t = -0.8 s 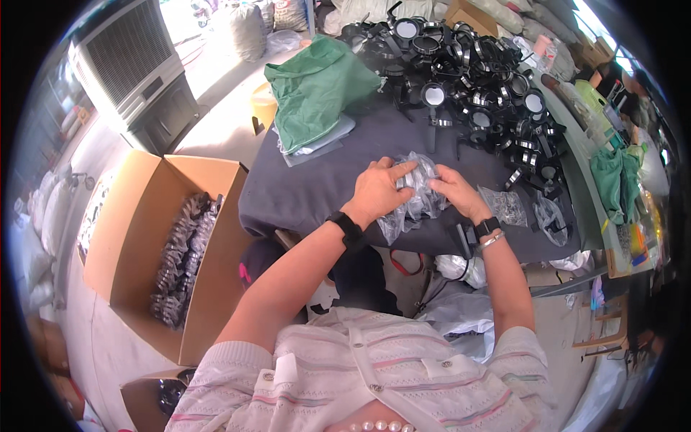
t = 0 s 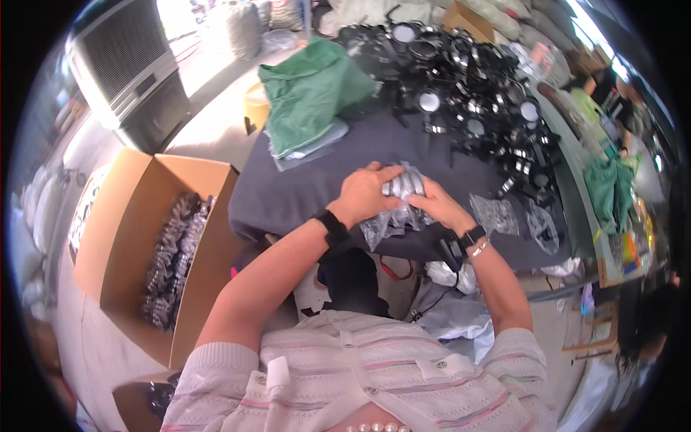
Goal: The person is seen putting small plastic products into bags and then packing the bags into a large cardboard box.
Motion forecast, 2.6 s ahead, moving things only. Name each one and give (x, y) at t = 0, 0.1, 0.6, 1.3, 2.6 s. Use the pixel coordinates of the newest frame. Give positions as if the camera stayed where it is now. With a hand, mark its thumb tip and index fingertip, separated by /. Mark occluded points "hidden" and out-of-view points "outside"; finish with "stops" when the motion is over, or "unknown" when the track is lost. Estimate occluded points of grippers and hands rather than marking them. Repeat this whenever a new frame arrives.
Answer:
bundle of plastic-bagged metal rings: (403, 198) (385, 197) (196, 187) (159, 281) (173, 294)
left hand: (394, 204)/(399, 170) (379, 205)/(382, 170) (191, 196)/(176, 163) (162, 284)/(152, 276) (175, 298)/(160, 296)
right hand: (407, 200)/(398, 183) (393, 199)/(385, 181) (200, 178)/(188, 167) (161, 276)/(160, 278) (178, 293)/(177, 287)

